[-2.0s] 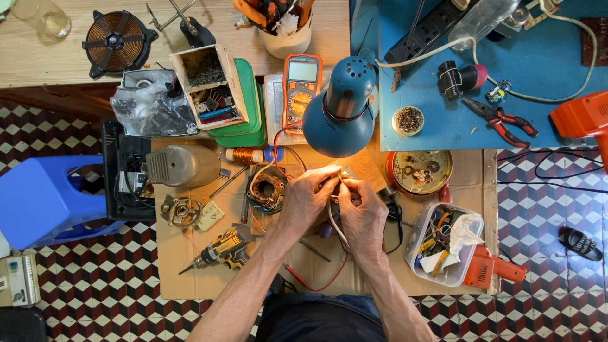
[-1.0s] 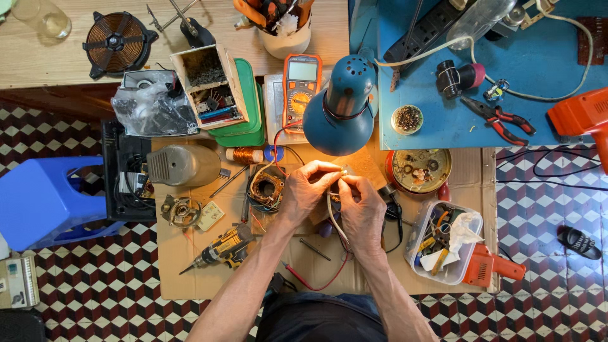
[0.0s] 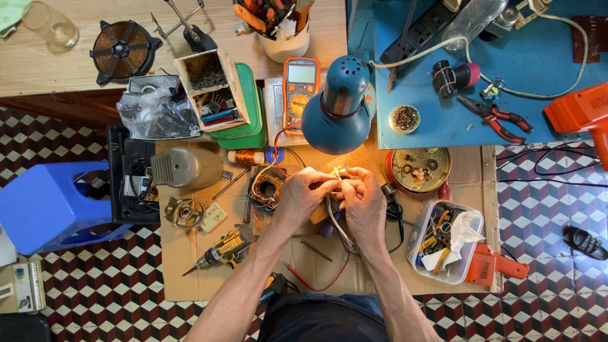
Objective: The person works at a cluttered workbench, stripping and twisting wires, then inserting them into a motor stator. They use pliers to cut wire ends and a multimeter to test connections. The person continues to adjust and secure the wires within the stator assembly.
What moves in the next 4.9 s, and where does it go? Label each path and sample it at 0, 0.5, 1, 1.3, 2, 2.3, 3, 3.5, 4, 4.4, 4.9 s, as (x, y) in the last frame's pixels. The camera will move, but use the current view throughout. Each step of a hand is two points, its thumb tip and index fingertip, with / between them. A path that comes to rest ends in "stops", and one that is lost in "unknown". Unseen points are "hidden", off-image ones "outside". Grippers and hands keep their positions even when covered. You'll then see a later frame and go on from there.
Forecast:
left hand: (335, 184)/(335, 177) (335, 179)/(332, 176) (336, 179)/(330, 176) (334, 180)/(326, 165) (333, 177)/(332, 168) (332, 179)/(331, 168) (322, 176)/(320, 163) (342, 192)/(323, 173) (336, 184)/(328, 176) (334, 183)/(326, 175) (336, 181)/(331, 172)
right hand: (344, 182)/(348, 173) (343, 186)/(348, 176) (345, 194)/(352, 184) (347, 192)/(347, 183) (346, 193)/(345, 194) (347, 183)/(347, 190) (380, 189)/(377, 182) (361, 196)/(366, 176) (361, 194)/(363, 178) (367, 190)/(365, 176) (343, 179)/(342, 169)

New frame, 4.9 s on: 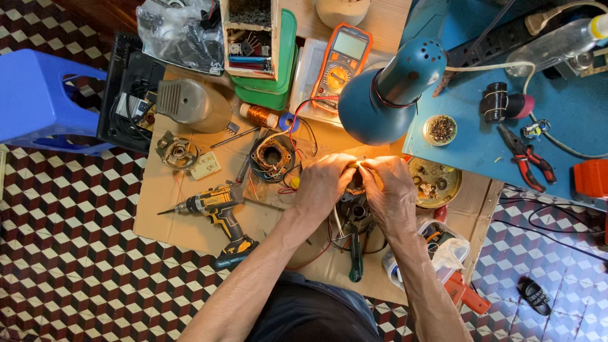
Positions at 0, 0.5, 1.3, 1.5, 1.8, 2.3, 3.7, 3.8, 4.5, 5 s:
left hand: (354, 171)/(351, 160) (354, 168)/(353, 160) (354, 167)/(351, 164) (353, 167)/(350, 165) (354, 166)/(350, 165) (354, 165)/(350, 165) (355, 168)/(350, 165) (355, 168)/(350, 163) (352, 182)/(343, 169) (353, 165)/(350, 158)
right hand: (363, 171)/(366, 161) (361, 169)/(364, 161) (363, 166)/(365, 160) (363, 160)/(366, 154) (362, 155)/(367, 147) (362, 168)/(362, 163) (365, 160)/(366, 154) (364, 159)/(365, 152) (382, 181)/(388, 171) (350, 202)/(384, 165)

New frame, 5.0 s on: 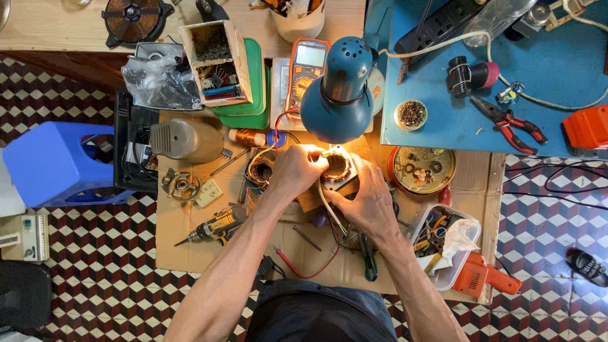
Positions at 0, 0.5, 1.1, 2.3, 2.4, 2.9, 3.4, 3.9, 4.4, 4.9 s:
left hand: (326, 160)/(324, 155) (320, 152)/(307, 175) (324, 187)/(311, 151) (327, 194)/(306, 158) (327, 193)/(311, 156) (335, 164)/(332, 145) (328, 163)/(321, 150) (320, 186)/(316, 165) (325, 186)/(324, 173) (325, 188)/(324, 176)
right hand: (326, 194)/(352, 154) (333, 181)/(356, 146) (345, 185)/(335, 143) (342, 196)/(347, 177) (336, 196)/(338, 178) (333, 189)/(341, 170) (340, 187)/(343, 170) (337, 194)/(339, 174) (337, 192)/(335, 177) (337, 192)/(335, 177)

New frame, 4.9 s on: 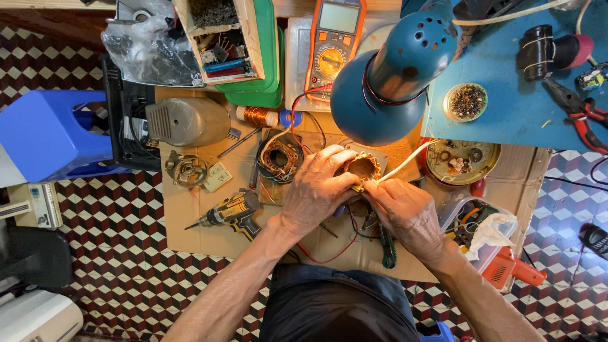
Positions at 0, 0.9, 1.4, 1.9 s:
copper-wound motor stator with white leads: (362, 169) (370, 178) (399, 232) (388, 243)
left hand: (354, 192)/(354, 179) (362, 206)/(365, 186) (380, 259)/(381, 228) (366, 277)/(372, 220)
right hand: (368, 197)/(367, 181) (402, 257)/(413, 236) (395, 272)/(441, 210) (382, 278)/(407, 214)

